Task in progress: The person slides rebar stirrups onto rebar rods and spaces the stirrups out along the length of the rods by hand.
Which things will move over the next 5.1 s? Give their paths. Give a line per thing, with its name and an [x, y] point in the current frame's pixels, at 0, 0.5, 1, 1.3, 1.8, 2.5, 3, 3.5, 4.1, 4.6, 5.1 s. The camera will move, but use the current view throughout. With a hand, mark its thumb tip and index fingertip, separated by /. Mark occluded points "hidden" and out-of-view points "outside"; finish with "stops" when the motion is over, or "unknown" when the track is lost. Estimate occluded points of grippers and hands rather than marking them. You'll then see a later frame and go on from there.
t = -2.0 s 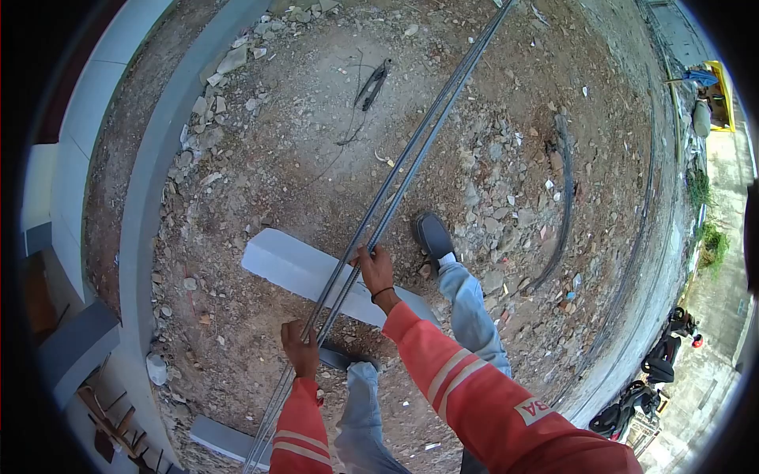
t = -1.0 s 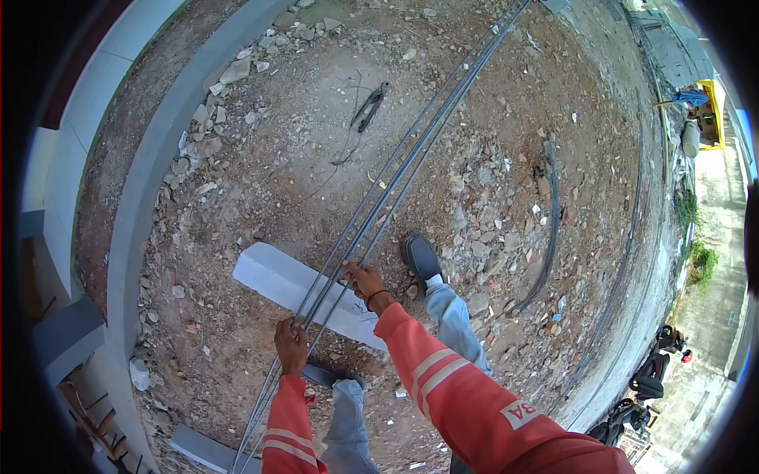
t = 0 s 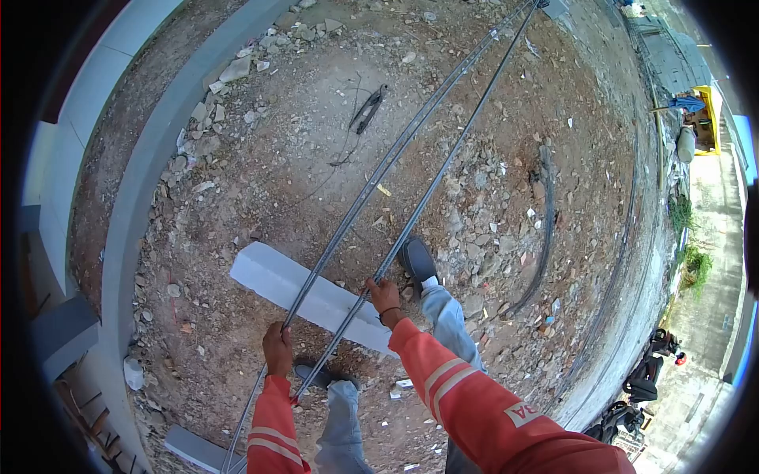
bundle of long rebar rods: [397, 190] [477, 97] outside stops
left hand: [288, 329]/[285, 331] [372, 363]/[362, 344] [494, 260]/[477, 255] [499, 40]/[489, 36] outside outside outside outside outside outside outside
right hand: [365, 281]/[370, 288] [455, 306]/[447, 318] [628, 143]/[621, 152] [613, 131]/[612, 141] [573, 30]/[570, 31] [532, 11]/[527, 9] [540, 7]/[536, 8] [535, 16]/[531, 13] [549, 14]/[554, 14] [543, 6]/[542, 2] [544, 1]/outside

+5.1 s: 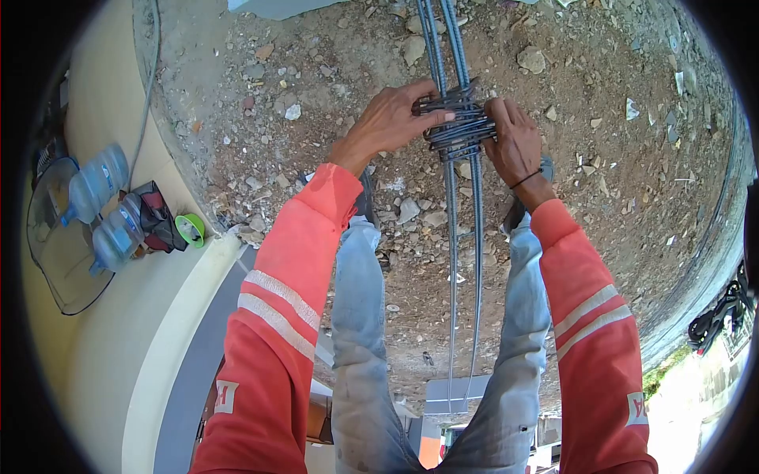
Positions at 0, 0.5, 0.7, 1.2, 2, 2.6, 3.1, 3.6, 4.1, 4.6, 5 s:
left hand: [449, 121]/[432, 101] [427, 111]/[430, 95] [409, 112]/[418, 94] [450, 106]/[464, 68] [430, 111]/[434, 98] [442, 109]/[440, 72] [439, 104]/[436, 81] [429, 109]/[425, 90] [430, 107]/[427, 91] [426, 98]/[421, 80] [436, 86]/[428, 70]
right hand: [490, 133]/[489, 110] [484, 125]/[466, 107] [487, 131]/[479, 115] [466, 131]/[461, 114] [511, 101]/[509, 58] [471, 100]/[449, 81] [471, 76]/[465, 64] [468, 76]/[465, 64] [447, 63]/[444, 54] [440, 76]/[436, 69] [454, 76]/[445, 68]

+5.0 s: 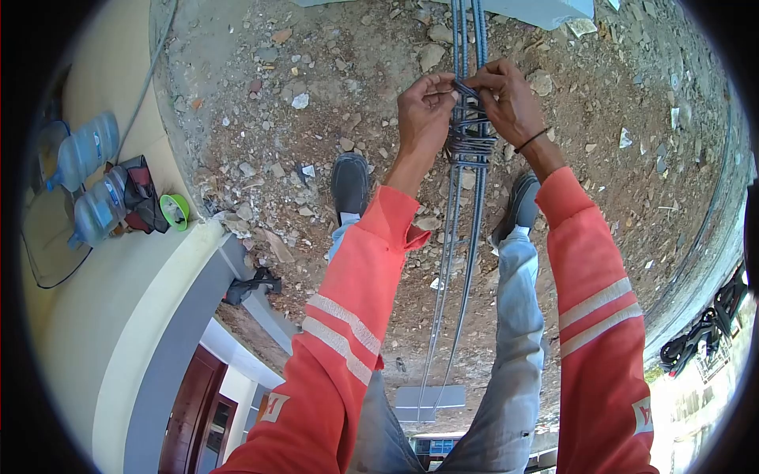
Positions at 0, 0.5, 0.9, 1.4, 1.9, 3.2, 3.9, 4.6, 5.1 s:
bundle of long rebar rods: [466, 204] [466, 204] [466, 204] [466, 204] [466, 204] [475, 45] [470, 33] stops
bunch of rectangular rebar stirrups: [471, 128] [471, 130] [471, 128] [469, 127] [471, 121] [464, 114] stops
left hand: [458, 94]/[452, 78] [457, 106]/[448, 95] [452, 142]/[449, 125] [454, 154]/[449, 138] [454, 141]/[446, 119] [473, 28]/[474, 39] unknown
right hand: [476, 87]/[469, 79] [488, 79]/[475, 66] [508, 134]/[504, 122] [504, 136]/[508, 126] [483, 133]/[481, 124] outside/[479, 15] outside outside outside

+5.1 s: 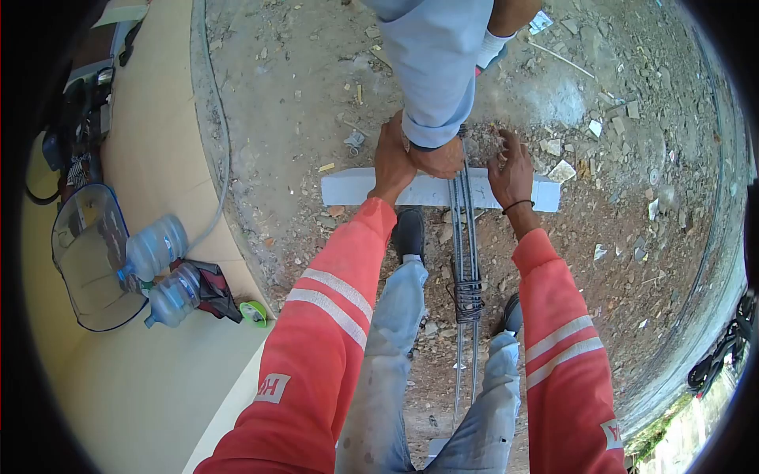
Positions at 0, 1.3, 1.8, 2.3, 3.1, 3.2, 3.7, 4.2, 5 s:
bundle of long rebar rods: [466, 251] [468, 328] [469, 333] [455, 328] [455, 332] [455, 333] [453, 337] [456, 341] [456, 345]
bunch of rectangular rebar stirrups: [467, 301] [467, 301] [467, 301] [467, 301] [467, 301] [467, 301] [447, 299] [444, 293] [449, 321]
left hand: [421, 143]/[408, 120] [462, 340]/[459, 342] [465, 348]/[464, 350] [434, 332]/[437, 337] [429, 321]/[401, 309] [435, 302]/[402, 287] [424, 269]/[417, 266] [423, 315]/[413, 301] [435, 305]/[432, 303]
right hand: [493, 159]/[503, 132] [474, 329]/[479, 327] [477, 329]/[480, 328] [465, 334]/[472, 331] [456, 337]/[469, 324] [455, 331]/[467, 321] [458, 325]/[464, 325] [471, 317]/[477, 303] [458, 309]/[467, 296]

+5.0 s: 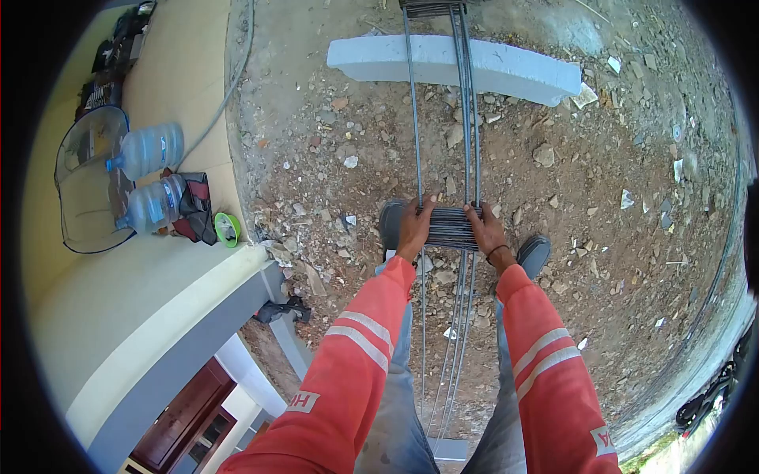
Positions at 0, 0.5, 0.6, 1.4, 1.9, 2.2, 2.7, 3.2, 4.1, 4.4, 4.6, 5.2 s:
bunch of rectangular rebar stirrups: [451, 229] [452, 222] [452, 222] [451, 226] [452, 226] [452, 225] [452, 230] [450, 240] [449, 257] [449, 257] [454, 258] [452, 242]
left hand: [435, 196]/[431, 205] [429, 204]/[423, 201] [434, 205]/[431, 211] [433, 227]/[430, 213] [433, 229]/[430, 215] [430, 227]/[432, 221] [438, 199]/[434, 195] [440, 207]/[435, 202] [372, 225]/[372, 214] [401, 245]/[405, 232] [440, 251]/[446, 235] [454, 214]/[452, 208]
right hand: [464, 207]/[476, 205] [459, 229]/[479, 210] [459, 236]/[478, 217] [459, 228]/[477, 215] [460, 222]/[475, 212] [457, 225]/[481, 213] [463, 206]/[474, 211] [463, 205]/[474, 207] [507, 282]/[507, 287] [454, 305]/[450, 313] [443, 295]/[446, 294] [449, 255]/[450, 256]

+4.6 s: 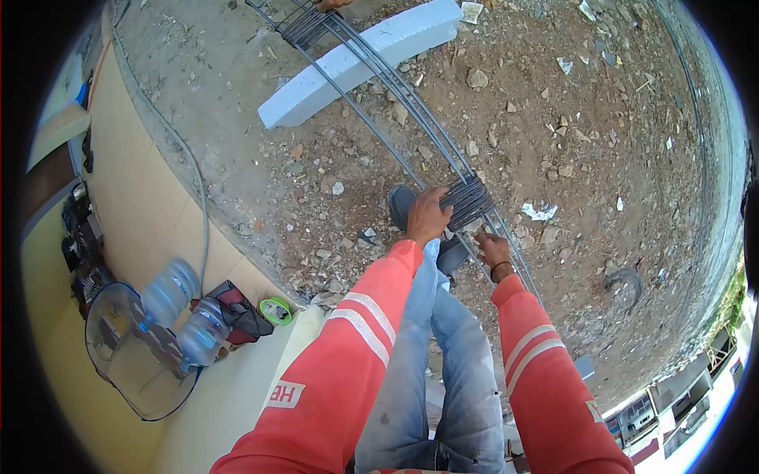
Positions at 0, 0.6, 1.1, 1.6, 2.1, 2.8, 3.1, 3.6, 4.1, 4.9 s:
bundle of long rebar rods: [472, 211] [472, 211] [472, 211] [461, 201] [472, 230] [497, 274] [521, 308] [528, 328] [532, 330] [544, 366]
bunch of rectangular rebar stirrups: [465, 203] [455, 193] [455, 185] stops
left hand: [449, 204]/[445, 189] [440, 170]/[436, 167] [451, 193]/[450, 186] [501, 223]/[491, 222] [489, 221]/[482, 224] [488, 229]/[486, 227] [543, 326]/[547, 320] [528, 341]/[529, 336] [526, 341]/[531, 323] [547, 371]/[548, 363]
right hand: [477, 237]/[480, 236] [458, 203]/[461, 204] [482, 235]/[486, 233] [520, 266]/[510, 264] [511, 272]/[509, 270] [526, 302]/[522, 302] [518, 303]/[515, 306] [521, 341]/[519, 336] [501, 400]/[500, 397] [556, 386]/[555, 384]

